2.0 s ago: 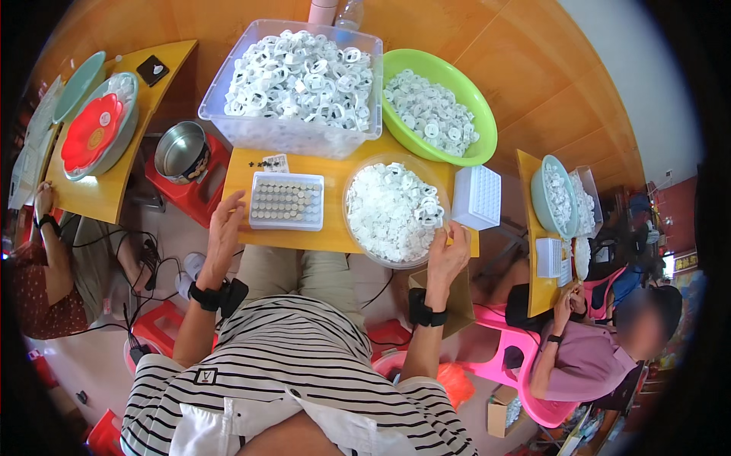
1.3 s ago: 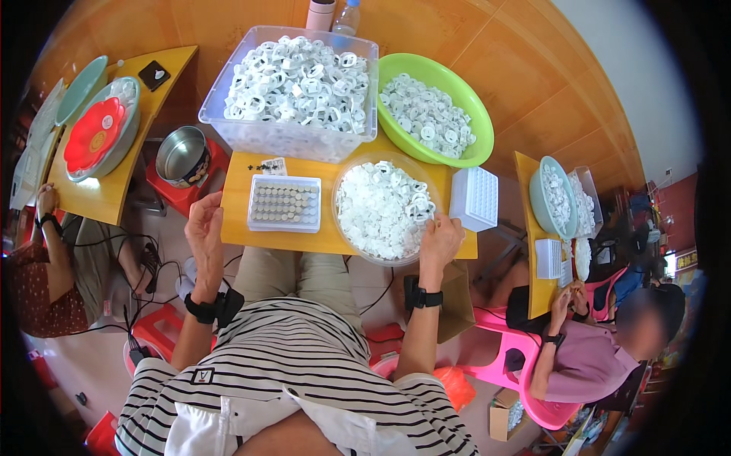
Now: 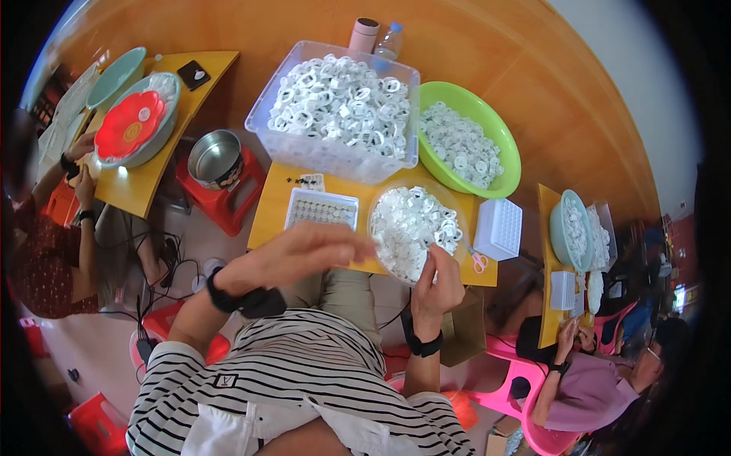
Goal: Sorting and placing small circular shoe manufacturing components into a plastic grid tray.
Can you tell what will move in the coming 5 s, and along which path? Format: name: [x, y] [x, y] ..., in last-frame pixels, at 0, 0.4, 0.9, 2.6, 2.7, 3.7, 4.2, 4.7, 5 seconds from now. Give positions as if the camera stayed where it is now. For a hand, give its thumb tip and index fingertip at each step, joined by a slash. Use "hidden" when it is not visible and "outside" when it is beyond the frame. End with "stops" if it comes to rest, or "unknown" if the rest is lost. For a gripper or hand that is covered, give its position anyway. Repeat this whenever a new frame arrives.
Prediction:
white round plastic housing: [432, 246] [378, 248] [363, 238] [315, 234] [316, 235] [330, 248] [331, 250] [327, 244] [315, 236]
left hand: [353, 257]/[372, 249] [367, 241]/[383, 238] [352, 230]/[368, 227] [299, 224]/[317, 225] [301, 225]/[319, 226] [328, 234]/[336, 237] [329, 235]/[339, 239] [318, 229]/[330, 233] [303, 224]/[317, 226]
right hand: [432, 254]/[435, 246] [392, 264]/[386, 255] [394, 273]/[402, 260] [353, 228]/[352, 222] [354, 230]/[354, 224] [341, 252]/[340, 248] [339, 253]/[337, 251] [341, 249]/[336, 244] [361, 212]/[361, 208]

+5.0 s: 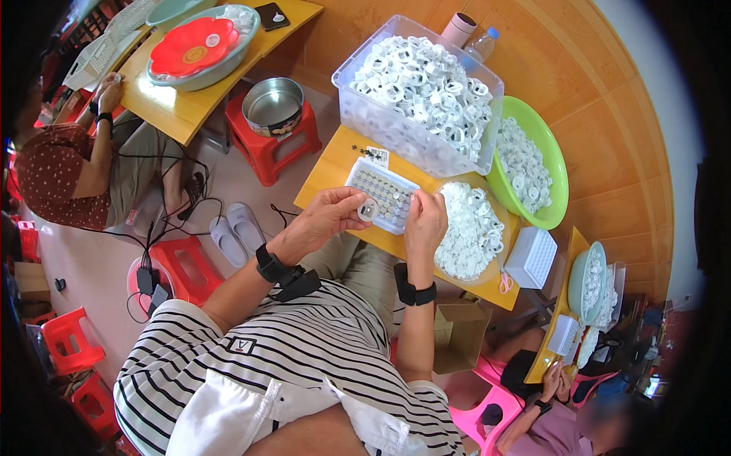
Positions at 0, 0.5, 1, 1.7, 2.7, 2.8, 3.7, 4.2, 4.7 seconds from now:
white round plastic housing: [368, 210] [369, 213] [378, 218] [385, 220] [389, 229] [389, 226] [367, 205] [367, 211] [371, 218]
small silver button cell: hidden [407, 197] [382, 213] [386, 219] hidden hidden [369, 205] [369, 210] [373, 217]
left hand: [361, 194]/[372, 200] [363, 198]/[373, 203] [374, 202]/[383, 209] [383, 208]/[389, 217] [389, 217]/[395, 224] [388, 215]/[395, 222] [363, 191]/[373, 198] [362, 194]/[373, 203] [366, 201]/[376, 210]
right hand: [416, 199]/[417, 194] [412, 197]/[414, 196] [389, 224]/[391, 216] [391, 228]/[396, 223] [391, 226]/[399, 223] [392, 226]/[401, 222] [460, 242]/[461, 236] [457, 250]/[458, 241] [466, 246]/[466, 239]

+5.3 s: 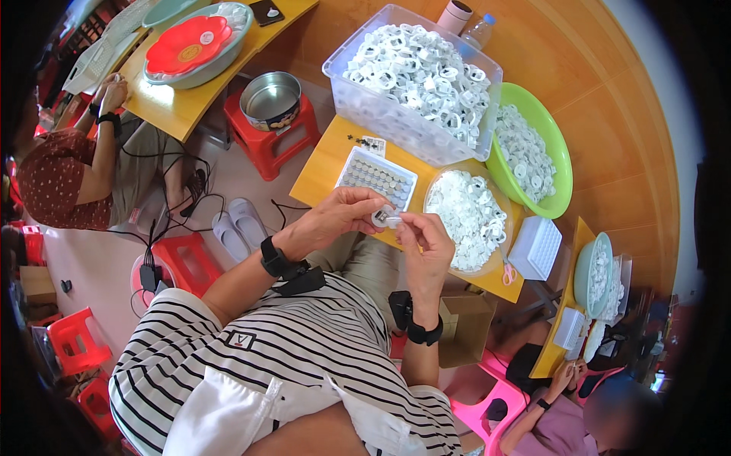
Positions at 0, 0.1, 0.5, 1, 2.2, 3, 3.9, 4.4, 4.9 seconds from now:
small white plastic cap: [394, 221] [386, 217] [382, 217] [381, 219] [385, 215] [388, 209] [386, 212] [386, 208] [379, 207]
left hand: [377, 199]/[389, 207] [376, 199]/[387, 206] [379, 202]/[388, 210] [381, 205]/[389, 213] [387, 218]/[392, 214] [377, 216]/[390, 200] [364, 218]/[392, 204] [383, 214]/[390, 202] [372, 209]/[378, 202]
right hand: [403, 226]/[404, 217] [392, 224]/[393, 215] [390, 223]/[390, 214] [389, 224]/[390, 216] [391, 220]/[395, 216] [392, 215]/[400, 203] [390, 214]/[398, 202] [390, 217]/[399, 209] [382, 217]/[389, 210]

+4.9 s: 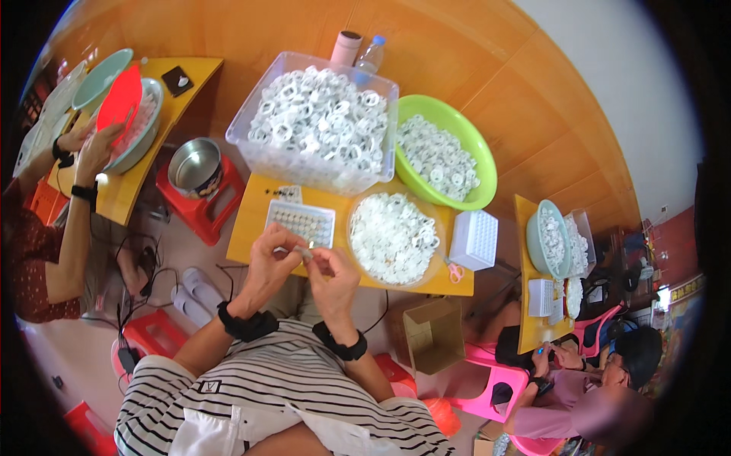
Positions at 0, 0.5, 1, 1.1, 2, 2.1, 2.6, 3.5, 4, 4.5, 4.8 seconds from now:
white round plastic housing: [305, 252] [434, 192] hidden hidden hidden hidden hidden hidden hidden hidden hidden
white round plastic housing: hidden hidden hidden hidden [343, 256] [333, 258] [331, 264] [283, 242] [291, 244] [298, 247] [298, 249]
small white plastic cap: [305, 251] [434, 191] hidden hidden hidden hidden hidden hidden hidden hidden hidden
small silver button cell: hidden hidden hidden hidden hidden hidden hidden [317, 226] [312, 233] [300, 246] hidden
left hand: [299, 254]/[303, 247] [284, 244]/[287, 229] [267, 235]/[273, 229] [267, 236]/[273, 231] [321, 244]/[335, 244] [322, 250]/[333, 247] [319, 264]/[328, 254] [269, 235]/[285, 232] [278, 237]/[292, 234] [287, 240]/[298, 237] [289, 242]/[300, 240]
right hand: [310, 259]/[314, 252] [434, 208]/[438, 199] [443, 251]/[445, 246] [432, 252]/[435, 248] [358, 264]/[353, 256] [347, 265]/[343, 258] [340, 263]/[339, 255] [324, 228]/[326, 226] [320, 236]/[319, 232] [307, 248]/[305, 244] [307, 252]/[305, 247]

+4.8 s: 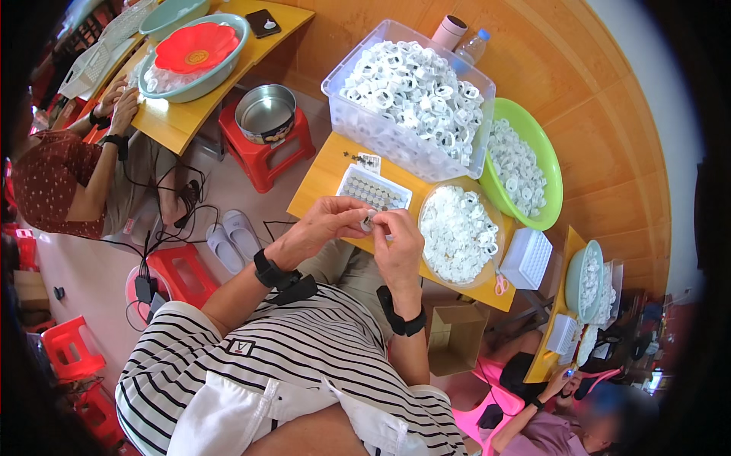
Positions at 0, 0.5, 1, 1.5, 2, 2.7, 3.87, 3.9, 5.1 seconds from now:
white round plastic housing: [369, 220] [370, 224] [371, 225] [355, 207] [347, 202] [357, 207] [369, 222] [369, 222] [328, 195]
small silver button cell: hidden hidden hidden hidden hidden [392, 202] [371, 219] [371, 219] [329, 194]
right hand: [377, 225]/[378, 220] [380, 227]/[380, 221] [380, 231]/[377, 220] [426, 240]/[430, 229] [403, 214]/[405, 210] [401, 201]/[401, 196] [377, 225]/[379, 220] [377, 225]/[380, 220] [468, 257]/[470, 253]

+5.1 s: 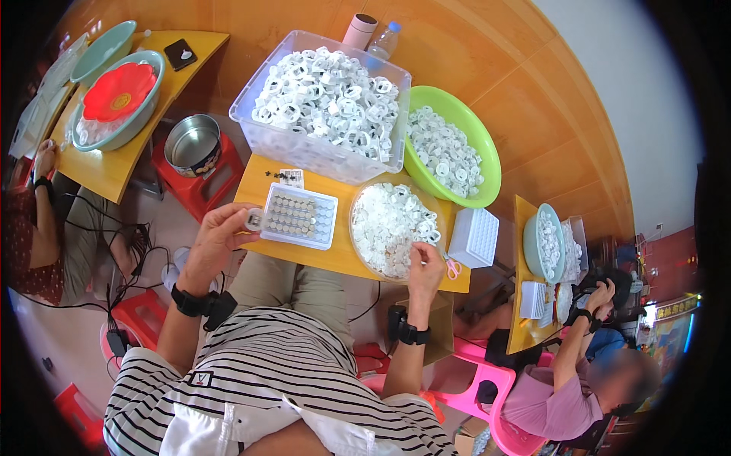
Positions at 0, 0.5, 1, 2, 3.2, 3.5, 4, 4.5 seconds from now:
white round plastic housing: [255, 219] [246, 218] [252, 220] [298, 223] [320, 251] [320, 251] [312, 251] [321, 252]
small silver button cell: [255, 218] [247, 217] [253, 219] [299, 222] hidden hidden hidden hidden
small white plastic cap: hidden hidden hidden [387, 230] [322, 250] [323, 250] [312, 250] [321, 251]
left hand: [244, 212]/[257, 208] [232, 210]/[246, 208] [241, 211]/[255, 210] [288, 215]/[304, 215] [316, 235]/[328, 238] [317, 235]/[330, 238] [307, 236]/[319, 240] [317, 237]/[329, 238]
right hand: [411, 249]/[413, 245] [403, 240]/[408, 228] [401, 239]/[403, 229] [386, 234]/[391, 223] [329, 253]/[327, 242] [329, 251]/[331, 242] [321, 250]/[319, 242] [329, 251]/[327, 243]

